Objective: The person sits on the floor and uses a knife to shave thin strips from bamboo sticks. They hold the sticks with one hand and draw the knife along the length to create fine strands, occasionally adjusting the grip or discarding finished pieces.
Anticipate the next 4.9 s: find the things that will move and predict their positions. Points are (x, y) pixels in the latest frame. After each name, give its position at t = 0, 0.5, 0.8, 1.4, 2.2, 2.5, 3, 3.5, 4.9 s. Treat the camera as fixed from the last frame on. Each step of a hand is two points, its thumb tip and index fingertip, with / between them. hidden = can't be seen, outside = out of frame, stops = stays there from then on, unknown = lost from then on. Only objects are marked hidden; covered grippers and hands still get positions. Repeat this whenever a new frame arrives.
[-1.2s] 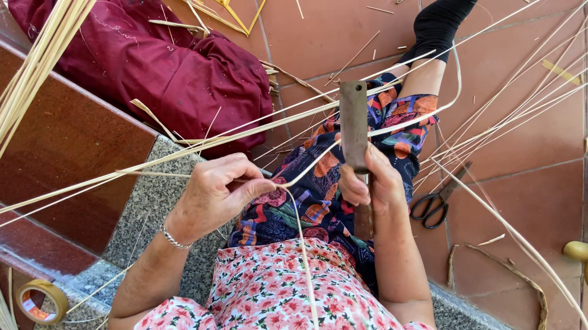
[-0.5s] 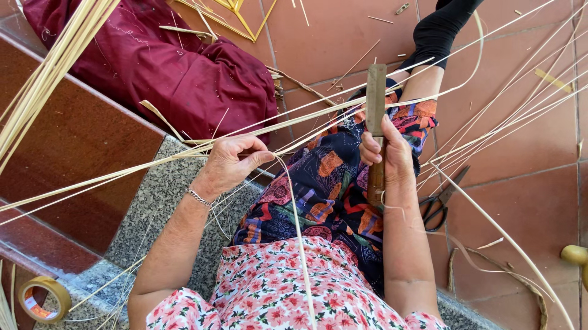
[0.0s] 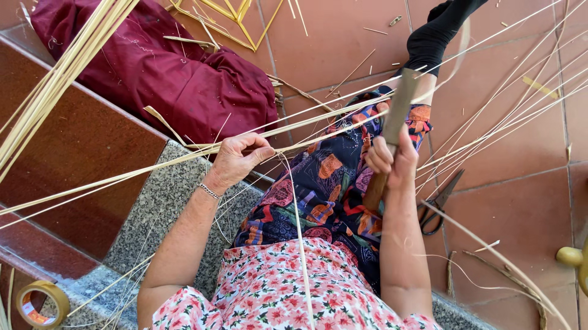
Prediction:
knife with wooden handle: (390, 138) (315, 175) (329, 171) (343, 163) (314, 177) (325, 173) (327, 175) (330, 188) (557, 177)
long thin bamboo strip: (281, 153) (307, 162) (306, 160) (295, 163) (304, 160) (306, 159) (298, 167) (283, 176) (415, 168)
left hand: (274, 153)/(271, 152) (293, 163)/(284, 162) (286, 160)/(285, 159) (288, 163)/(286, 163) (294, 159)/(281, 162) (290, 159)/(290, 157) (293, 165)/(296, 165) (269, 160)/(276, 149) (272, 167)/(275, 163)
right hand: (404, 125)/(377, 113) (319, 163)/(300, 161) (336, 156)/(315, 158) (350, 143)/(330, 144) (316, 161)/(301, 165) (326, 155)/(313, 166) (326, 156)/(314, 163) (330, 169)/(316, 173) outside/(576, 146)

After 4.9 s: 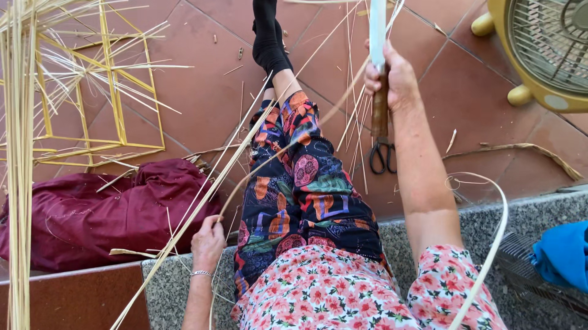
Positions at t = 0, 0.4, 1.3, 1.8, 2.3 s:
knife with wooden handle: (379, 69) (384, 79) (330, 145) (347, 135) (350, 97)
long thin bamboo strip: (299, 140) (305, 141) (308, 135) (313, 144) (297, 153)
left hand: (216, 222)/(218, 216) (207, 218)/(202, 208) (290, 175)/(292, 164) (271, 199)/(280, 196) (222, 239)/(234, 224)
right hand: (391, 40)/(368, 42) (398, 65)/(368, 55) (339, 126)/(316, 124) (356, 117)/(334, 112) (338, 106)/(347, 86)

